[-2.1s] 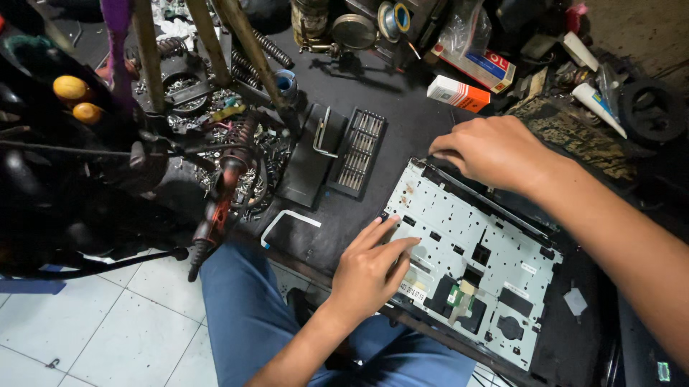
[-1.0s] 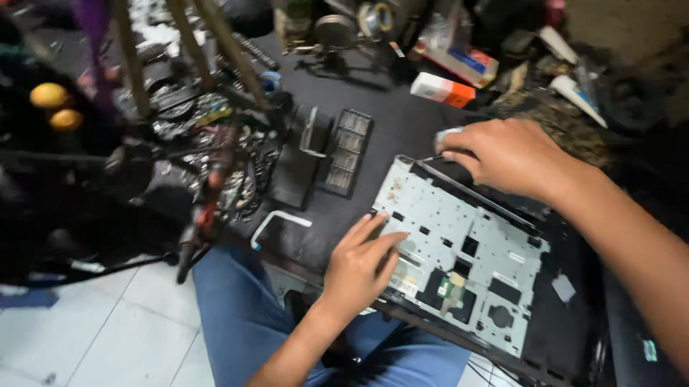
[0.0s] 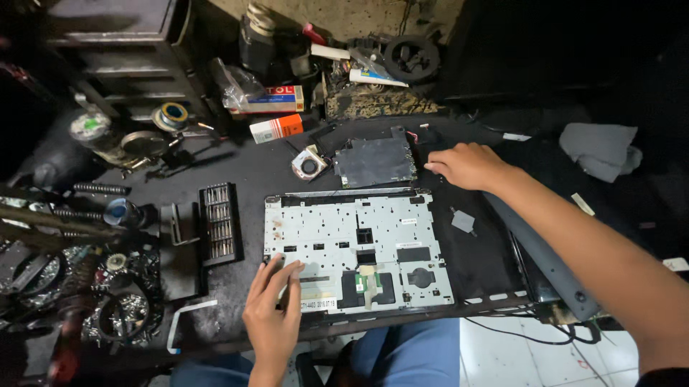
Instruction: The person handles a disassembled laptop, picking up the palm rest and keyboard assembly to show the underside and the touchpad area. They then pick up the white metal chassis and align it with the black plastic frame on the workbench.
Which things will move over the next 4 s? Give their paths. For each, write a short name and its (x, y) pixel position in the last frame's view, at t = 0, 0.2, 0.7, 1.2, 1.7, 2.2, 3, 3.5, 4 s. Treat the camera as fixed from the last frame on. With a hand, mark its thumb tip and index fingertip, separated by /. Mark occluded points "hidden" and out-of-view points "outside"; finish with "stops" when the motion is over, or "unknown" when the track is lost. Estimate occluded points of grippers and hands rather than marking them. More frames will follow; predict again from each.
white metal keyboard backplate: (355, 253) (355, 253) (355, 253) (355, 253) (358, 259) (361, 270) (363, 295) (365, 314) (366, 318)
black plastic palm rest frame with touchpad: (357, 286) (357, 286) (357, 286) (357, 286) (359, 293) (362, 305) (365, 328) (368, 352) (371, 353)
black precision screwdriver: hidden hidden hidden hidden (512, 352) (498, 367) outside outside hidden
left hand: (294, 280)/(298, 265) (295, 280)/(300, 265) (268, 281)/(272, 265) (293, 331)/(258, 276) (290, 335)/(270, 295) (290, 348)/(268, 303) (281, 365)/(286, 384) outside (309, 386)/outside
right hand: (431, 166)/(439, 176) (431, 163)/(440, 167) (443, 191)/(457, 170) (423, 321)/(450, 270) (424, 319)/(450, 286) (430, 333)/(454, 304) (455, 335)/(462, 337) (455, 360)/(464, 358) (427, 377)/(433, 353)

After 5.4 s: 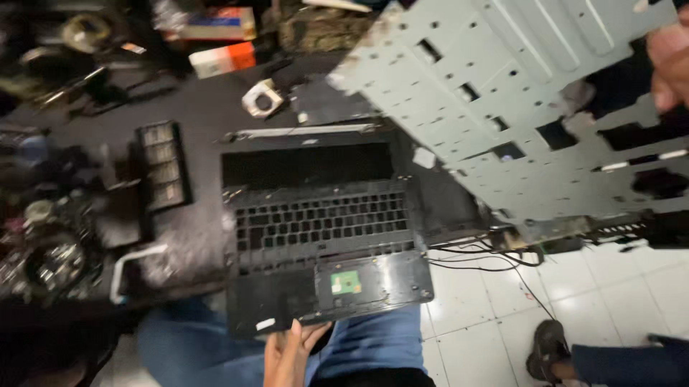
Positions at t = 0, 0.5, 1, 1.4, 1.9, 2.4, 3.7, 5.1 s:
white metal keyboard backplate: hidden (521, 121) (465, 133) stops
black plastic palm rest frame with touchpad: (327, 253) (331, 251) (335, 260) (355, 253) (350, 248) (226, 216) (330, 212) (326, 215)
black precision screwdriver: hidden hidden hidden (475, 284) (472, 274) (482, 271) hidden (378, 315)
left hand: (294, 319)/(295, 322) (314, 301)/(323, 315) (315, 319)/(303, 358) (326, 326)/(309, 346) (316, 321)/(346, 308) (275, 293)/(245, 248) (270, 314)/(277, 314) (298, 286)/(316, 297)

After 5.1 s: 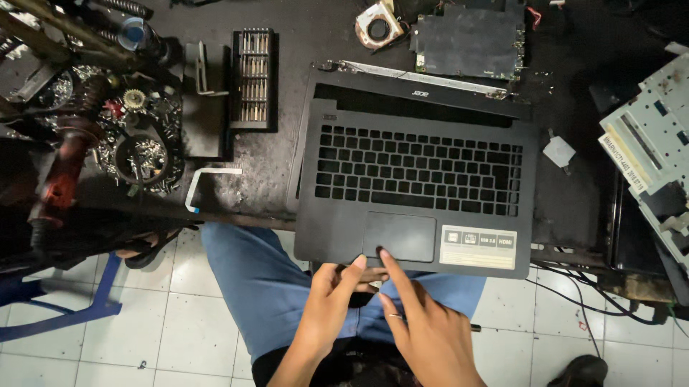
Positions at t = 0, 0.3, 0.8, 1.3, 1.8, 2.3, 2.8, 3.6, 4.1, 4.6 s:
black plastic palm rest frame with touchpad: (416, 191) (415, 195) (413, 213) (413, 215) (419, 213) (418, 216) (418, 210) (415, 211) stops
black precision screwdriver: (441, 322) (447, 324) (454, 349) (440, 344) (437, 344) (433, 345) (454, 347) (473, 346) (463, 344) (446, 343)
left hand: (362, 258)/(377, 275) (360, 260)/(363, 278) (357, 271)/(338, 301) (357, 273)/(337, 302) (363, 275)/(388, 301) (359, 279)/(384, 297) (360, 273)/(369, 311) (359, 271)/(338, 308) (357, 271)/(338, 307) (358, 275)/(361, 314)
right hand: (384, 300)/(388, 255) (394, 299)/(407, 250) (396, 323)/(408, 276) (383, 322)/(389, 276) (360, 324)/(382, 261) (370, 331)/(382, 281) (393, 328)/(399, 282) (414, 319)/(425, 275) (401, 318)/(407, 275) (380, 319)/(382, 278)

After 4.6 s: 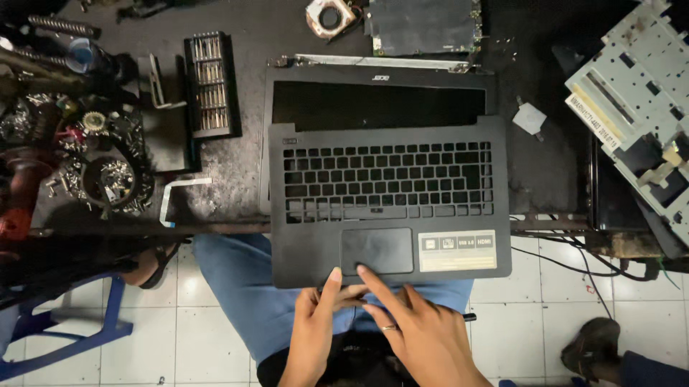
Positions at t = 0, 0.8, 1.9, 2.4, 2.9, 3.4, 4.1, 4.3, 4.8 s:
black plastic palm rest frame with touchpad: (389, 201) (392, 185) (362, 202) stops
black precision screwdriver: (433, 322) (488, 304) (420, 305) stops
left hand: (340, 267)/(347, 305) (375, 297)/(363, 251) (333, 260)/(334, 243) (326, 256)/(344, 256) (329, 254)/(347, 267) (328, 257)/(347, 266) (327, 258)/(333, 245) (330, 259)/(334, 258) (332, 258)/(336, 258)
right hand: (367, 307)/(364, 267) (406, 287)/(399, 247) (422, 263)/(437, 315) (417, 267)/(430, 307) (418, 264)/(435, 303) (417, 266)/(435, 303) (418, 265)/(435, 303) stops

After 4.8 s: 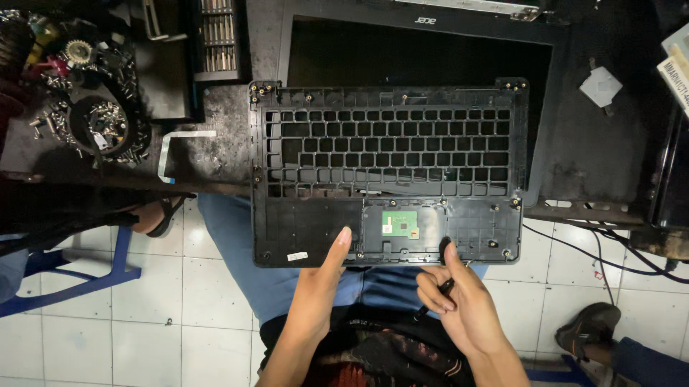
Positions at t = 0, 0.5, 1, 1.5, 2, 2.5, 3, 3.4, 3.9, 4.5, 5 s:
black precision screwdriver: (444, 290) (443, 289) (424, 288) (424, 288) (424, 286) (426, 284) (432, 287) stops
left hand: (350, 234)/(351, 232) (349, 233)/(340, 222) (351, 234)/(352, 249) (350, 233)/(340, 252) (348, 231)/(346, 240) (352, 232)/(317, 276) (348, 230)/(347, 214) (349, 231)/(351, 222) (348, 231)/(335, 231) (347, 230)/(345, 212) (349, 232)/(364, 230)
right hand: (448, 244)/(454, 287) (447, 244)/(452, 292) (427, 246)/(432, 297) (426, 246)/(426, 298) (428, 247)/(427, 297) (429, 246)/(428, 292) (425, 248)/(437, 281) (426, 252)/(443, 282) (428, 251)/(445, 284) (427, 251)/(443, 280) (426, 252)/(441, 279)

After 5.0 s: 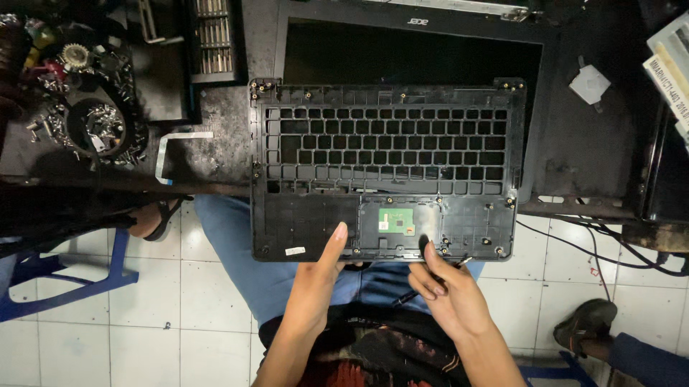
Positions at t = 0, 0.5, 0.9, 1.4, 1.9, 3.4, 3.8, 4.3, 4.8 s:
left hand: (346, 229)/(361, 227) (345, 227)/(359, 228) (345, 227)/(356, 230) (346, 229)/(360, 238) (345, 229)/(354, 228) (347, 226)/(367, 246) (347, 228)/(359, 237) (348, 225)/(366, 260) (351, 227)/(334, 255)
right hand: (423, 248)/(437, 274) (430, 249)/(446, 272) (440, 244)/(452, 270) (440, 243)/(451, 268) (438, 243)/(449, 267) (434, 240)/(444, 266) (433, 243)/(446, 270) (434, 242)/(450, 268) (434, 242)/(447, 264)

